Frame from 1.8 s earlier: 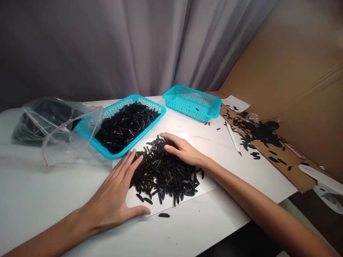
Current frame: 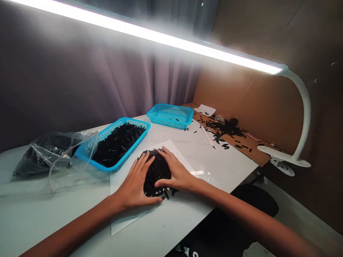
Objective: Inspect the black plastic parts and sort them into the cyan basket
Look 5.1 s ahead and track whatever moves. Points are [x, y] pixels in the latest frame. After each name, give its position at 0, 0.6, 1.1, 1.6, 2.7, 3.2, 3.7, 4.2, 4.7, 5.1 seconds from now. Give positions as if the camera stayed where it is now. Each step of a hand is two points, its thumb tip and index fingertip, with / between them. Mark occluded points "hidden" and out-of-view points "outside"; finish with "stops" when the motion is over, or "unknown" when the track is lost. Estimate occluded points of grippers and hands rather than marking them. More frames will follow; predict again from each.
pile of black plastic parts: [158, 175] [148, 177] [152, 174] stops
left hand: [162, 200]/[155, 157] [134, 219]/[138, 162] [152, 202]/[149, 152] [153, 183]/[151, 158] [152, 145]/[154, 144] [150, 146]/[149, 146] [148, 143]/[149, 141] [148, 141]/[149, 142] stops
right hand: [154, 190]/[157, 151] [157, 199]/[153, 157] [154, 194]/[148, 154] [157, 175]/[152, 154] [151, 140]/[153, 142] [151, 147]/[151, 147] [153, 142]/[152, 142] stops

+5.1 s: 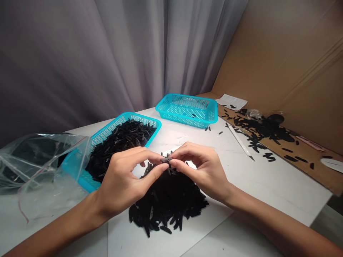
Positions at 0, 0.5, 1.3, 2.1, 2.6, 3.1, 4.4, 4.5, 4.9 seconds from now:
small black plastic part: hidden hidden hidden hidden hidden hidden hidden [162, 167] [165, 161]
left hand: [163, 162]/[164, 164] [159, 161]/[160, 173] [163, 164]/[165, 162] [162, 163]/[163, 165] [161, 163]/[163, 167] [143, 146]/[140, 151] [158, 167]/[158, 169] [159, 166]/[160, 168] [160, 160]/[161, 163]
right hand: [171, 160]/[171, 163] [170, 161]/[169, 165] [171, 156]/[173, 152] [171, 160]/[170, 165] [170, 159]/[173, 169] [165, 165]/[165, 161] [165, 173]/[162, 169] [165, 170]/[163, 169] [168, 161]/[168, 163]

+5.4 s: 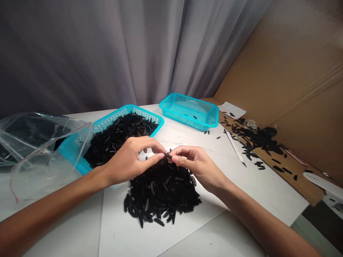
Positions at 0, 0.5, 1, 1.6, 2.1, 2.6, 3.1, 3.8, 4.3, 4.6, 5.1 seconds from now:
small black plastic part: hidden hidden hidden hidden hidden [163, 162] [165, 161] [167, 156] [168, 158] [168, 156] hidden
left hand: [164, 155]/[166, 156] [164, 155]/[165, 162] [164, 157]/[166, 160] [147, 135]/[145, 135] [161, 170]/[163, 169] [158, 162]/[159, 163] [161, 162]/[161, 163] [164, 155]/[164, 157] [165, 155]/[165, 160] [165, 154]/[166, 161] [140, 129]/[140, 126]
right hand: [169, 158]/[169, 160] [171, 152]/[170, 163] [170, 154]/[169, 161] [165, 168]/[163, 161] [170, 167]/[166, 166] [166, 166]/[164, 166] [168, 161]/[166, 161] [169, 157]/[168, 159] [169, 159]/[169, 161] [170, 155]/[169, 160] [167, 167]/[167, 169]

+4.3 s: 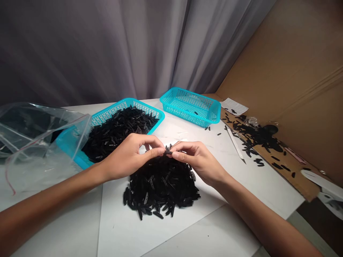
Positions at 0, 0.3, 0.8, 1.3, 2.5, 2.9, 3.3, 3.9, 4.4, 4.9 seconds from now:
left hand: [166, 149]/[166, 154] [166, 149]/[166, 156] [140, 122]/[140, 120] [164, 153]/[163, 154] [166, 154]/[166, 159] [139, 126]/[140, 122] [156, 164]/[158, 162] [161, 156]/[162, 156] [161, 154]/[162, 154] [165, 163]/[166, 158]
right hand: [170, 154]/[169, 156] [171, 150]/[169, 155] [167, 162]/[166, 164] [169, 152]/[168, 157] [173, 147]/[171, 159] [167, 161]/[166, 161] [163, 165]/[163, 160] [166, 157]/[165, 156] [167, 155]/[167, 154] [171, 156]/[170, 159]

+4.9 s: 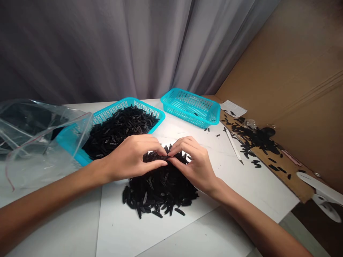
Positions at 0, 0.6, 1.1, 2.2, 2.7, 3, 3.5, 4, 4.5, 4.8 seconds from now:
left hand: [165, 163]/[166, 158] [164, 157]/[165, 156] [163, 153]/[163, 160] [165, 164]/[166, 155] [162, 155]/[164, 155] [162, 154]/[164, 154] [164, 156]/[164, 156] [163, 153]/[161, 157] [162, 153]/[162, 159] [165, 154]/[164, 160]
right hand: [171, 156]/[171, 158] [169, 154]/[172, 157] [168, 156]/[168, 158] [168, 158]/[172, 156] [168, 158]/[168, 153] [168, 156]/[166, 153] [170, 154]/[169, 157] stops

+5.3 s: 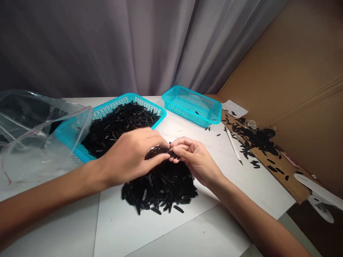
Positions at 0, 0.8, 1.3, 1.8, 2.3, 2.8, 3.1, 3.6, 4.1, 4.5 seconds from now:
left hand: [167, 152]/[167, 148] [164, 149]/[167, 149] [167, 152]/[168, 155] [168, 150]/[166, 158] [171, 150]/[169, 159] [156, 132]/[152, 122] [167, 150]/[167, 152] [164, 152]/[167, 154] [166, 149]/[165, 155] [169, 148]/[168, 159]
right hand: [172, 147]/[171, 147] [171, 152]/[171, 149] [172, 156]/[170, 154] [172, 152]/[172, 155] [170, 153]/[170, 157] [169, 151]/[170, 150] [170, 153]/[169, 149] [171, 155]/[171, 157] [170, 152]/[171, 155] [170, 151]/[172, 155]

